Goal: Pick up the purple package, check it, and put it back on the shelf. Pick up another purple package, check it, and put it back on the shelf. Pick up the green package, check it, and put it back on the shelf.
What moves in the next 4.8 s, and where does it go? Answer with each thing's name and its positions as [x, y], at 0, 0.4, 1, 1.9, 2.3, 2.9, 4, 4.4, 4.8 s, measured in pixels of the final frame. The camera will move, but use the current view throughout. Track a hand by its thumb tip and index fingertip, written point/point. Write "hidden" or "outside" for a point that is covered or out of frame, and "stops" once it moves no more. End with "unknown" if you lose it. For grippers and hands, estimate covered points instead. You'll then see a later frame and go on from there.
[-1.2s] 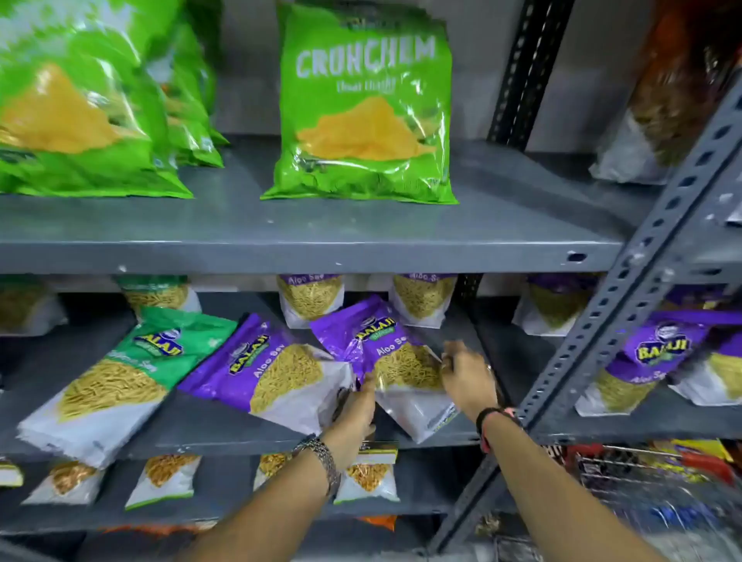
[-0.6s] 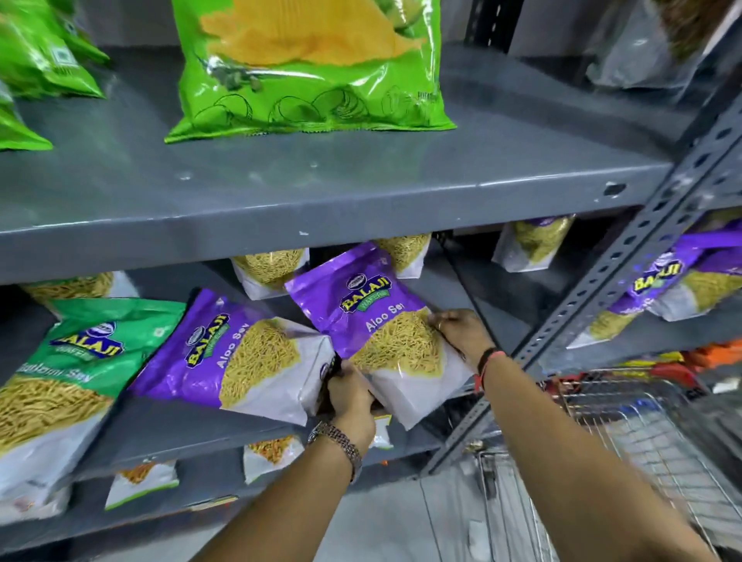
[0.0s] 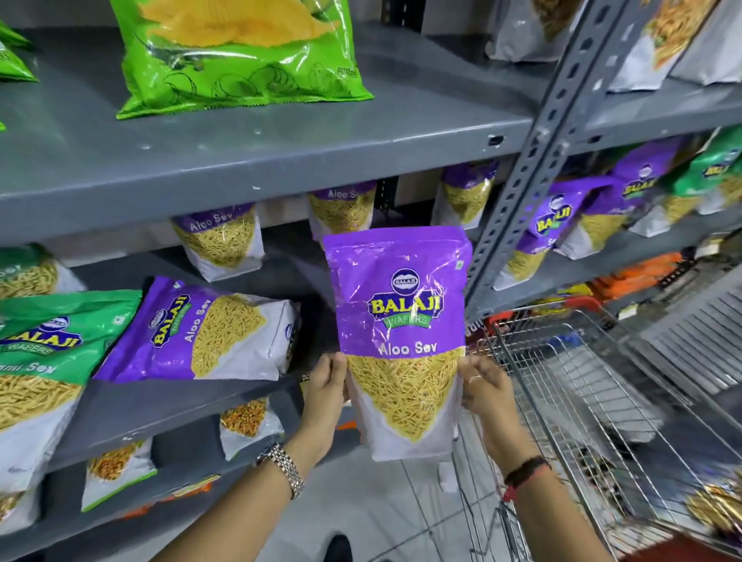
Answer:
purple Balaji Aloo Sev package: [401, 342] [390, 290] [356, 253] [368, 248] stops
purple Balaji Aloo Sev package: [203, 334] [203, 334] [203, 334] [216, 334] [235, 365] [245, 348] [227, 277] stops
green Balaji Ratlami Sev package: [37, 377] [37, 377] [37, 377] [37, 377] [37, 377] [37, 377] [37, 377] [27, 390] [54, 408]
left hand: [342, 355]/[350, 370] [327, 303]/[337, 315] [305, 258]/[306, 262] [178, 370]/[182, 370] [174, 386]/[189, 385] [173, 361]/[187, 366] outside outside outside
right hand: [459, 365]/[458, 370] [435, 312]/[428, 317] [398, 263]/[394, 262] [230, 298]/[256, 303] [295, 343]/[295, 355] [311, 353]/[309, 358] [215, 370]/[208, 368] [79, 365]/[90, 374] [122, 408]/[108, 410]

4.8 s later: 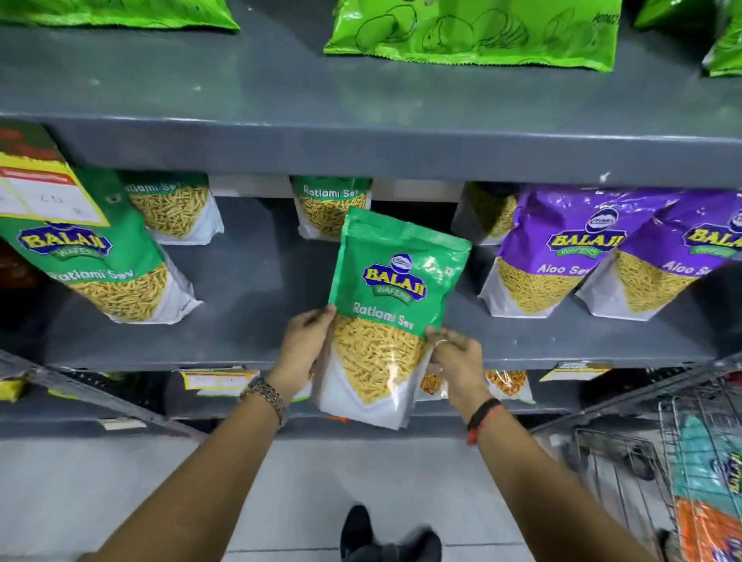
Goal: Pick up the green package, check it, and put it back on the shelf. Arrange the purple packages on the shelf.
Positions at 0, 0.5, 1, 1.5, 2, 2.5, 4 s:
green Balaji Ratlami Sev package: [385, 321] [454, 377] [394, 289] [348, 244] [338, 245] [328, 250] [328, 250]
left hand: [337, 306]/[346, 316] [383, 369]/[399, 372] [332, 287]/[343, 289] [302, 249]/[316, 253] [296, 271]/[307, 267] [289, 313]/[291, 304] [590, 326]/[578, 315]
right hand: [428, 340]/[423, 338] [507, 395]/[492, 392] [441, 294]/[433, 309] [402, 240]/[397, 234] [378, 276]/[365, 283] [404, 298]/[394, 296] [670, 328]/[671, 316]

